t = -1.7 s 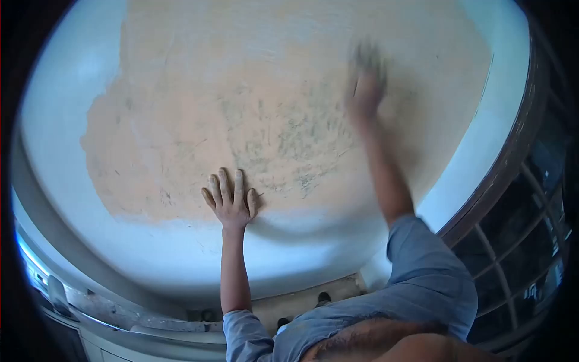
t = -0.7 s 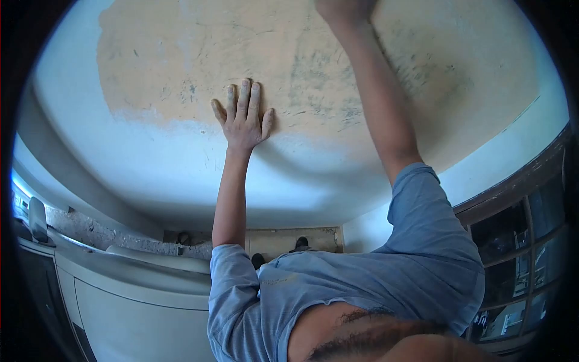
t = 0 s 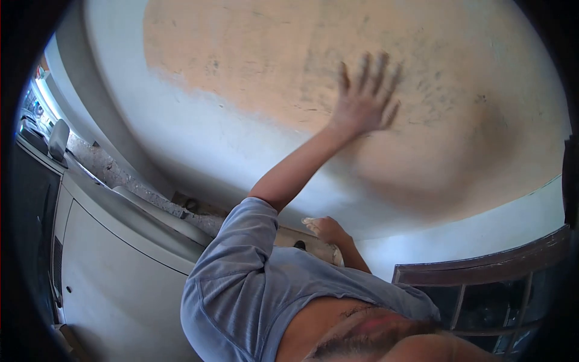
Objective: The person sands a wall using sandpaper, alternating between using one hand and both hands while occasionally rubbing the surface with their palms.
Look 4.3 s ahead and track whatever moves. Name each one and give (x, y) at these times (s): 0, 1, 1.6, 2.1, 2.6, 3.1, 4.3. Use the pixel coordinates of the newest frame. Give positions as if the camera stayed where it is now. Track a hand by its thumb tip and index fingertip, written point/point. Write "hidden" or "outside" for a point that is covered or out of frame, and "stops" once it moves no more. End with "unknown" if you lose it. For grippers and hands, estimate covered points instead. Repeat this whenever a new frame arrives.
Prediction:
folded sandpaper sheet: (310, 224) (347, 219) (344, 218) (347, 230) (345, 226) (381, 201) (227, 94)
left hand: (395, 103)/(396, 66) (429, 181)/(426, 180) (488, 159)/(505, 144) (443, 133)/(435, 109) (438, 136)/(439, 111) (389, 215)/(386, 194) (233, 91)/(235, 77)
right hand: (309, 226)/(306, 222) (347, 218)/(342, 216) (345, 220)/(340, 220) (349, 231)/(342, 232) (346, 227)/(340, 225) (383, 199)/(377, 198) (428, 139)/(452, 127)

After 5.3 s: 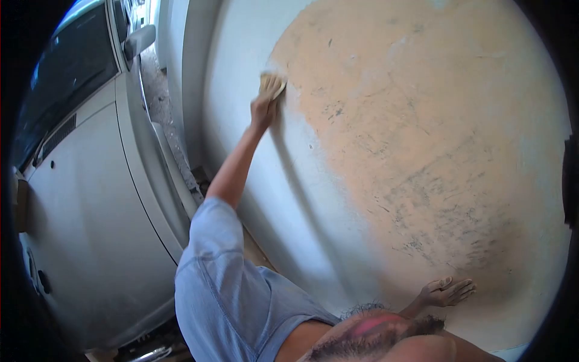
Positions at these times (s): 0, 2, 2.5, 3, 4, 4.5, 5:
folded sandpaper sheet: (273, 85) (403, 174) (449, 125) (473, 131) hidden hidden (328, 3)
left hand: (277, 91)/(282, 81) (402, 184)/(417, 172) (446, 146)/(458, 127) (462, 141)/(477, 126) (403, 83)/(417, 66) (379, 37)/(390, 24) (336, 12)/(338, 10)

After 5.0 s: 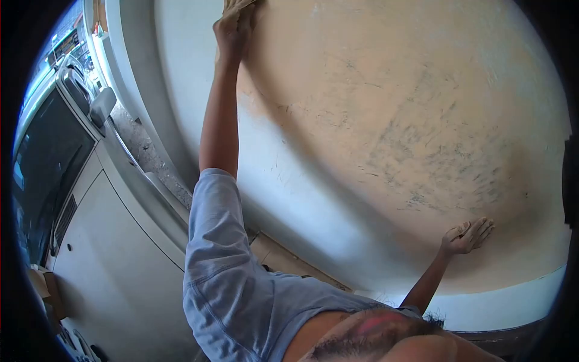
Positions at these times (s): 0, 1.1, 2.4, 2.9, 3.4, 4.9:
folded sandpaper sheet: (237, 7) outside (366, 170) (371, 186) (372, 193) (373, 129)
left hand: (248, 13)/(250, 9) (321, 0)/outside (375, 175)/(378, 163) (378, 192)/(383, 182) (383, 192)/(386, 181) (375, 139)/(383, 123)

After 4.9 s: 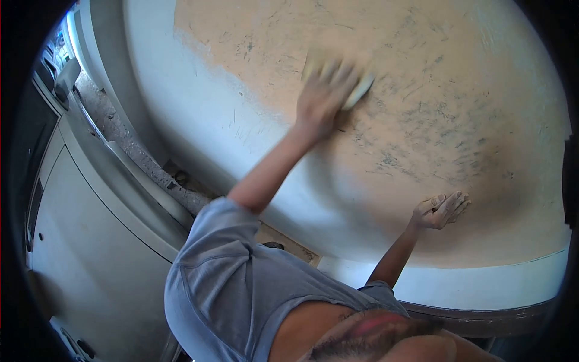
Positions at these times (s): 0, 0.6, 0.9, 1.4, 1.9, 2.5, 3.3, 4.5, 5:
folded sandpaper sheet: (342, 78) (300, 121) (303, 100) (308, 55) (315, 1) (323, 39) (317, 85) outside (231, 34)
left hand: (344, 89)/(355, 72) (310, 124)/(311, 112) (338, 1)/outside outside (321, 11)/(328, 0) (333, 63)/(333, 43) (325, 90)/(325, 74) outside (237, 39)/(238, 24)
right hand: (444, 196)/(461, 190) (444, 196)/(461, 189) (443, 196)/(460, 189) (444, 194)/(462, 188) (448, 196)/(462, 189) (450, 197)/(462, 190) (508, 181)/(530, 184) (394, 189)/(407, 180) (397, 189)/(412, 180)

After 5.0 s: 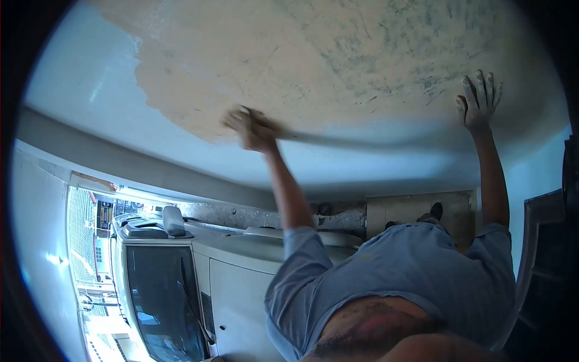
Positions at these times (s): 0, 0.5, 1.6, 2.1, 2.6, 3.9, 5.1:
folded sandpaper sheet: (241, 118) (222, 134) (247, 92) (233, 66) hidden (404, 99) hidden
left hand: (248, 115)/(236, 109) (226, 128)/(216, 125) (260, 89)/(246, 80) (244, 62)/(230, 49) outside (318, 108)/(310, 101) (303, 97)/(271, 85)
right hand: (460, 96)/(462, 75) (461, 95)/(463, 75) (461, 97)/(463, 77) (460, 97)/(462, 76) (458, 100)/(460, 77) (399, 109)/(394, 101) (321, 3)/outside

